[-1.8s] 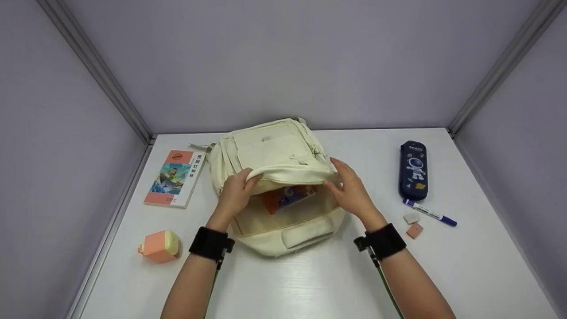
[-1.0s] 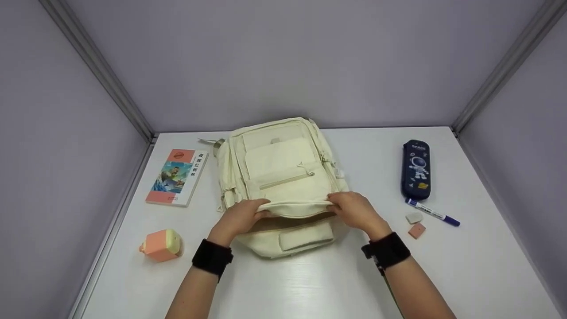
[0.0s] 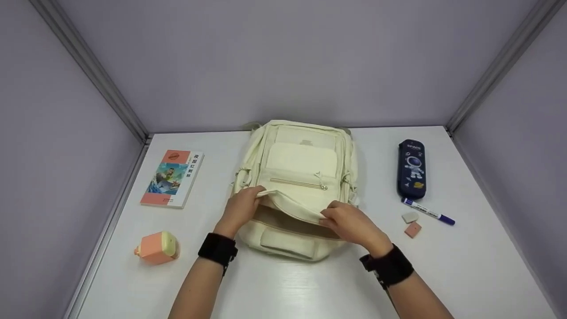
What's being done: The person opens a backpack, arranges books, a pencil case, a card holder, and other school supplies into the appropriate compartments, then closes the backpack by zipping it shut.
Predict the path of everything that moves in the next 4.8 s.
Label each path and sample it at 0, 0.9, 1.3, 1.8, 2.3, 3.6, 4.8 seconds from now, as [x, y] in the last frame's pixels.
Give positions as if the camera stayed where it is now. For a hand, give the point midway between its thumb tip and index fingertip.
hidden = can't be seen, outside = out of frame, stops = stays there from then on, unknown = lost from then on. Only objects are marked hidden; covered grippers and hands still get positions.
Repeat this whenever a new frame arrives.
pink and white illustrated book: [172, 178] [172, 178] [172, 178] [172, 178] [172, 178] [202, 197] [204, 196]
left hand: [266, 195] [256, 178] [250, 171] [214, 179] [201, 187] [218, 199] [199, 201]
right hand: [324, 222] [323, 196] [334, 181] [335, 165] stops

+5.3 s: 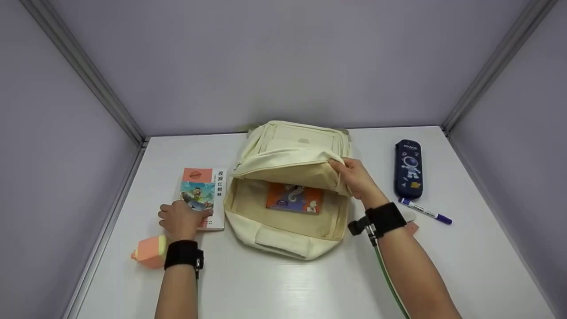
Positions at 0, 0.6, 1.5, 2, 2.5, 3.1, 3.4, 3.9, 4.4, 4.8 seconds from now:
pink and white illustrated book: [202, 198] [208, 190] [197, 182] [196, 163] [219, 153] [258, 187] [267, 208] [272, 217] [268, 210] [267, 210]
left hand: [200, 210] [197, 193] [183, 183] [175, 170] [188, 164] [220, 178] [235, 190] [242, 200] [242, 200] [241, 205]

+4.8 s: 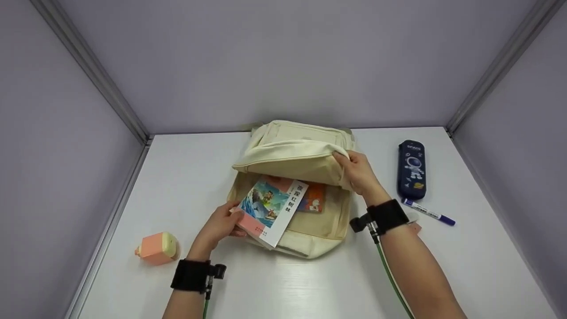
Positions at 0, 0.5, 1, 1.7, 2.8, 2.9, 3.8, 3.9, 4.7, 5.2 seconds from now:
pink and white illustrated book: [270, 208] [279, 202] [291, 196] [294, 193] [292, 196] [292, 196] [292, 196] [292, 196] hidden hidden
left hand: [244, 204] [255, 209] [272, 203] [276, 199] [257, 176] [252, 168] [263, 181] [265, 186] [274, 209] [271, 220]
right hand: [338, 157] [336, 157] [335, 158] [333, 159] [334, 160] [334, 160] [332, 181] [332, 184] [333, 194] [333, 207]

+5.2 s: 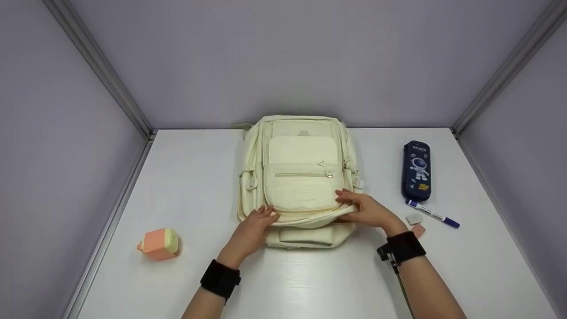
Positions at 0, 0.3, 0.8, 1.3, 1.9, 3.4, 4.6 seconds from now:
left hand: [274, 219] [275, 221] [264, 204] [240, 177] [241, 172] [246, 196] [244, 225]
right hand: [337, 208] [330, 203] [319, 210] [319, 211] [319, 211] [314, 208] [313, 207]

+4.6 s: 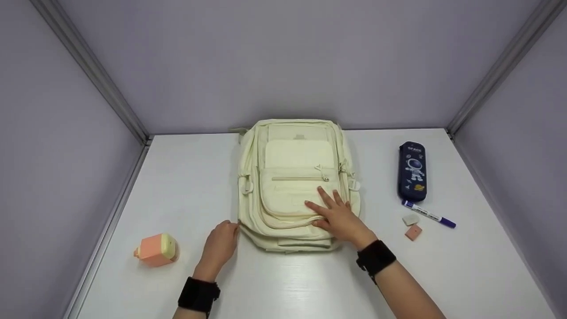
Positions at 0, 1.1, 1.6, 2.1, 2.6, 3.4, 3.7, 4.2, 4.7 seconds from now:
left hand: [242, 229] [267, 240] [269, 242] [268, 243] [267, 237] [267, 237] [261, 231] [267, 219] [268, 219]
right hand: [309, 211] [307, 206] [307, 204] [308, 207] [280, 230] [267, 244] [268, 239] [274, 234] [285, 230]

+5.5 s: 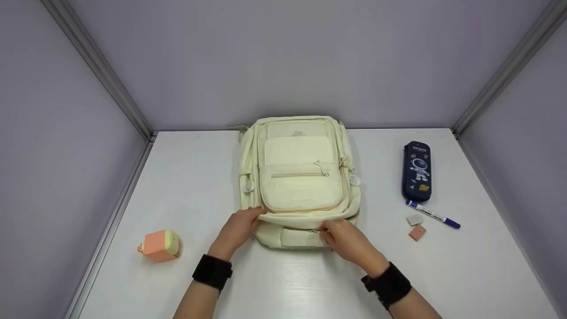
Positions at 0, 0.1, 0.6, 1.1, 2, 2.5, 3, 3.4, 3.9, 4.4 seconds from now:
left hand: [268, 215] [268, 215] [267, 215] [277, 216] [314, 228] [313, 230] [313, 235] stops
right hand: [320, 232] [326, 232] [350, 224] [350, 225] [354, 226] [368, 215] [369, 204] [367, 195] [365, 183] [362, 175]

